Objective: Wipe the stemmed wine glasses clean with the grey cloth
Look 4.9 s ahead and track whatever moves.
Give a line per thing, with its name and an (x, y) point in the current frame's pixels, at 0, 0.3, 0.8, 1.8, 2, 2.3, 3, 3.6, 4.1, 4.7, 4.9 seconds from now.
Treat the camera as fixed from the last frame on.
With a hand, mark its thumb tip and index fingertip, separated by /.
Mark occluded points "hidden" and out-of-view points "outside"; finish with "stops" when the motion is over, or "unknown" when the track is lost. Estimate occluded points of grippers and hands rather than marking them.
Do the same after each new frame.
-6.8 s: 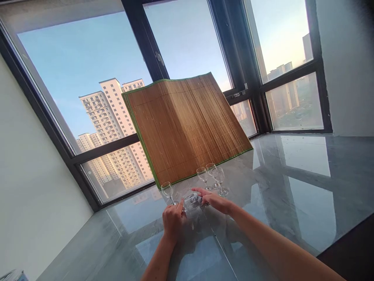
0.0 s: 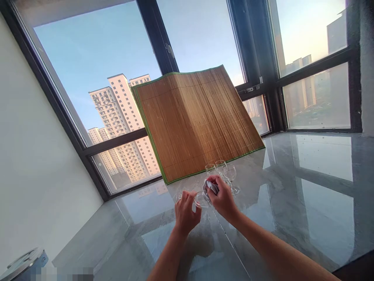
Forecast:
grey cloth: (210, 189) (211, 194) (200, 222) (204, 203) (205, 203) (208, 204) (208, 205) hidden hidden hidden hidden
stemmed wine glass: (198, 199) (200, 202) (193, 194) (204, 201) (204, 202) (205, 196) (200, 195) (209, 201) (223, 197) (230, 195) (237, 194)
left hand: (198, 205)/(199, 196) (199, 207)/(198, 199) (194, 198)/(193, 199) (213, 210)/(209, 209) (214, 208)/(209, 209) (208, 202)/(206, 199) (202, 205)/(205, 211) (213, 207)/(212, 211) (223, 212)/(222, 205) (229, 209)/(229, 197) (232, 209)/(228, 194)
right hand: (209, 188)/(208, 182) (205, 190)/(204, 184) (195, 209)/(192, 199) (198, 207)/(201, 197) (198, 207)/(201, 197) (198, 197)/(203, 189) (205, 188)/(203, 181) (252, 187)/(240, 181) (249, 201)/(248, 193) (255, 196)/(251, 196) (254, 196)/(250, 196)

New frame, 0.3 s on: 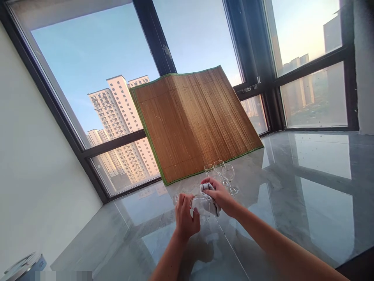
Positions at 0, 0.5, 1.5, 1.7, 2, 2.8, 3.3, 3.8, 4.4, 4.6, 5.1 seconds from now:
grey cloth: (209, 194) (199, 223) (204, 203) (204, 204) (208, 204) (206, 205) hidden hidden hidden hidden hidden
stemmed wine glass: (199, 203) (191, 195) (202, 202) (202, 203) (203, 197) (198, 196) (207, 202) (221, 198) (228, 195) (235, 194) (235, 194)
left hand: (197, 208)/(197, 200) (192, 199)/(192, 200) (212, 210)/(208, 210) (212, 209)/(208, 210) (206, 203)/(205, 200) (201, 206)/(203, 212) (212, 208)/(211, 212) (222, 213)/(221, 205) (228, 209)/(228, 197) (231, 209)/(227, 194) (236, 205)/(227, 188)
right hand: (203, 191)/(202, 185) (194, 211)/(191, 200) (197, 208)/(200, 198) (197, 208)/(200, 198) (197, 198)/(201, 190) (204, 189)/(202, 182) (250, 188)/(239, 181) (248, 201)/(247, 193) (253, 196)/(249, 196) stops

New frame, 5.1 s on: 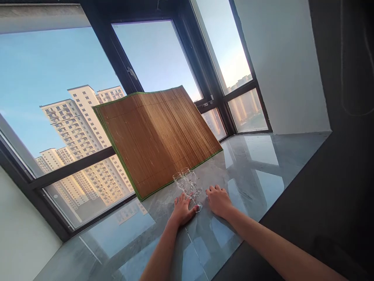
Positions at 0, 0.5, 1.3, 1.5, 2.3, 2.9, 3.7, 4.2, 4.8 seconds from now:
stemmed wine glass: (183, 187) (183, 185) (179, 189) (175, 192) (146, 213) (146, 211) (147, 212) stops
stemmed wine glass: (192, 194) (191, 194) (184, 193) (179, 196) (144, 220) (143, 220) (142, 220) stops
stemmed wine glass: (178, 182) (178, 181) (174, 184) (170, 186) (142, 206) stops
stemmed wine glass: (186, 176) (186, 176) (186, 176) (186, 176) (186, 176) (186, 176) (179, 182) (160, 198) (157, 201)
stemmed wine glass: (193, 180) (193, 180) (193, 180) (193, 180) (193, 180) (195, 179) (186, 184) (167, 201) (161, 210)
left hand: (198, 206)/(192, 193) (199, 206)/(193, 191) (189, 203)/(189, 192) (185, 206)/(185, 195) (156, 233)/(158, 217) stops
right hand: (209, 196)/(208, 196) (209, 195)/(208, 196) (209, 197)/(208, 196) (209, 197)/(208, 197) (200, 192)/(200, 186) (190, 207)/(191, 193) (178, 206)/(182, 197) (157, 227)/(164, 214) (172, 217)/(174, 212)

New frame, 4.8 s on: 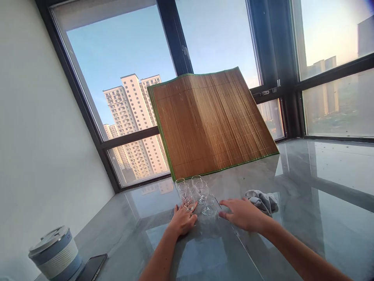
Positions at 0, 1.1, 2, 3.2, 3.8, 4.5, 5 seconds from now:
grey cloth: (261, 202) (241, 201) (244, 200) (249, 188) (261, 186) (247, 200) (266, 190)
stemmed wine glass: (188, 199) hidden (179, 212) (229, 195) (238, 196) (233, 202) (237, 194)
right hand: (219, 207)/(218, 202) (249, 201)/(239, 185) (248, 200)/(239, 185) (241, 192)/(242, 180) (259, 190)/(252, 179) (245, 198)/(237, 188) (262, 177)/(260, 179)

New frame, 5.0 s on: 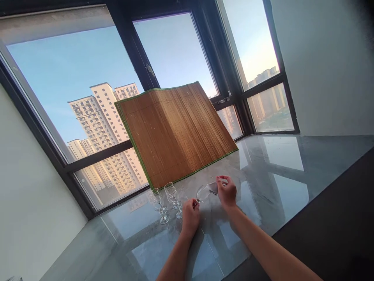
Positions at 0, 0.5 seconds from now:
grey cloth: (215, 187) (202, 202)
left hand: (197, 204)/(199, 205) (203, 208)/(204, 197)
right hand: (217, 177)/(218, 178) (198, 200)/(197, 192)

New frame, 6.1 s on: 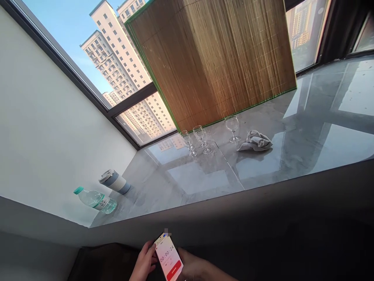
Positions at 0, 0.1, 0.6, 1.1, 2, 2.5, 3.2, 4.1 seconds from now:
right hand: outside/(164, 255) outside/(165, 255) outside/(167, 258) outside/(168, 259) (178, 270)/(168, 258) (174, 255)/(169, 259) (174, 249)/(167, 267) (174, 253)/(168, 262)

